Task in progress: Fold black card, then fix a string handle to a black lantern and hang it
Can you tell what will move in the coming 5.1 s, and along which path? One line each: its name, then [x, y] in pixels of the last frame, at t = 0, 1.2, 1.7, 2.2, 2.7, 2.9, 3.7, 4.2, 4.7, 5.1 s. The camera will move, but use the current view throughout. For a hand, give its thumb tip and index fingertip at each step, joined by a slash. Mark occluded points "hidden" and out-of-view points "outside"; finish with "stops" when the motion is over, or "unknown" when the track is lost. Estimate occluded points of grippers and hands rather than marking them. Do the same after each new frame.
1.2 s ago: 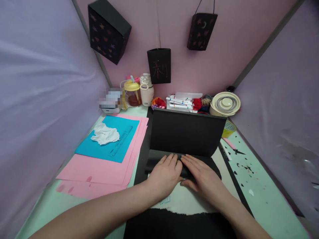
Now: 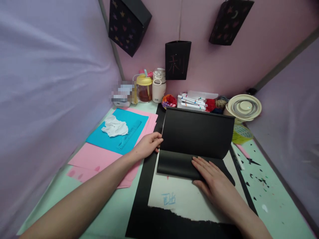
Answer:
black card sheet: [194, 146] [193, 145] [193, 145] [194, 144] [190, 143] [190, 140] stops
left hand: [163, 139]/[161, 142] [164, 140]/[162, 141] [164, 140]/[162, 141] [159, 134]/[162, 134] [183, 179]/[188, 163] [182, 179]/[189, 163] [181, 186]/[188, 163] [180, 187]/[189, 163] [182, 188]/[188, 163] [184, 191]/[188, 163]

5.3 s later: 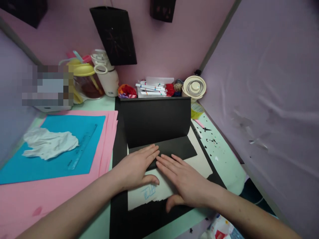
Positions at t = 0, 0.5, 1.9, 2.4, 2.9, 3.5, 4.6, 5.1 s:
left hand: [159, 184]/[160, 153] [159, 186]/[161, 145] [159, 181]/[160, 145] [157, 177]/[161, 147] [156, 175]/[160, 151] [155, 173]/[160, 150] [156, 172]/[160, 154] [185, 198]/[173, 155]
right hand: [167, 218]/[156, 162] [162, 221]/[152, 169] [137, 231]/[125, 180] [146, 219]/[143, 169] [157, 212]/[156, 164] [177, 187]/[182, 155] [170, 177]/[167, 148] [168, 181]/[164, 149]

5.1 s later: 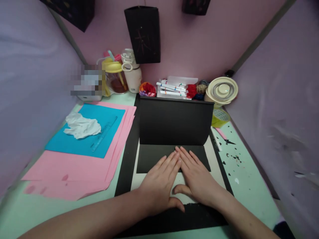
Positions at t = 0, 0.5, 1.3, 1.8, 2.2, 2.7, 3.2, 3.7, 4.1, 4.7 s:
black card sheet: [174, 136] [175, 135] [174, 135] [173, 135] [173, 135] [177, 140] [176, 152] [175, 159] [172, 162] [169, 165]
left hand: [188, 213]/[182, 161] [178, 213]/[170, 162] [164, 210]/[160, 163] [167, 176]/[161, 158] [165, 171]/[161, 158] [169, 171]/[170, 160] [165, 175]/[169, 170] [166, 180]/[165, 179] [159, 178]/[160, 175] [152, 182]/[155, 177]

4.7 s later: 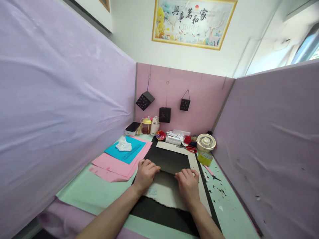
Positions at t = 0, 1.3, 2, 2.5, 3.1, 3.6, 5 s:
black card sheet: [168, 163] [164, 162] [164, 162] [165, 161] [166, 162] [168, 161] [164, 156]
left hand: [159, 168]/[160, 169] [147, 165]/[149, 166] [145, 164]/[148, 163] [144, 162]/[146, 162] [143, 162]/[145, 164] [162, 164]/[162, 166] [149, 163]/[156, 164]
right hand: [178, 174]/[178, 179] [182, 173]/[181, 174] [186, 172]/[189, 176] [190, 172]/[188, 173] [191, 171]/[191, 175] [192, 171]/[193, 172] [173, 167]/[172, 168]

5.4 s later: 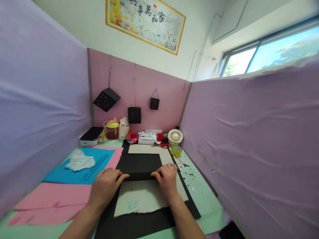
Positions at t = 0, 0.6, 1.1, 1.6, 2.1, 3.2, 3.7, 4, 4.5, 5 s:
black card sheet: [141, 166] [140, 167] [141, 168] [141, 168] [147, 161] [129, 177] [131, 185] [134, 175] [139, 180] [139, 182]
left hand: [127, 175]/[120, 178] [116, 173]/[118, 174] [116, 172]/[117, 175] [115, 173]/[116, 176] [104, 164]/[111, 167] [108, 172]/[121, 176] [106, 169]/[116, 166] [107, 164]/[108, 163] [122, 173]/[123, 172] [123, 175]/[125, 172]
right hand: [152, 171]/[157, 175] [160, 169]/[162, 174] [164, 168]/[166, 172] [167, 168]/[168, 170] [174, 164]/[174, 165] [163, 170]/[162, 162] [164, 170]/[155, 167] [160, 182]/[153, 178] [153, 175]/[152, 177] [150, 177]/[146, 178]

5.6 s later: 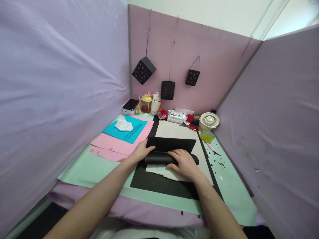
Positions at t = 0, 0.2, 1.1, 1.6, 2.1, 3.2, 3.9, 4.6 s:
black card sheet: [167, 150] [167, 149] [174, 147] [171, 148] [172, 150] [173, 154] [169, 153] [176, 152]
left hand: [156, 147]/[156, 141] [156, 143]/[157, 143] [174, 163]/[173, 147] [177, 168]/[171, 152] [173, 163]/[171, 152] [173, 162]/[171, 153] [167, 162]/[169, 160] [172, 162]/[175, 147]
right hand: [167, 166]/[168, 154] [169, 163]/[168, 153] [172, 162]/[170, 151] [176, 145]/[177, 135] [173, 143]/[176, 146] [175, 150]/[173, 151] [175, 157]/[172, 152] [176, 155]/[173, 150]

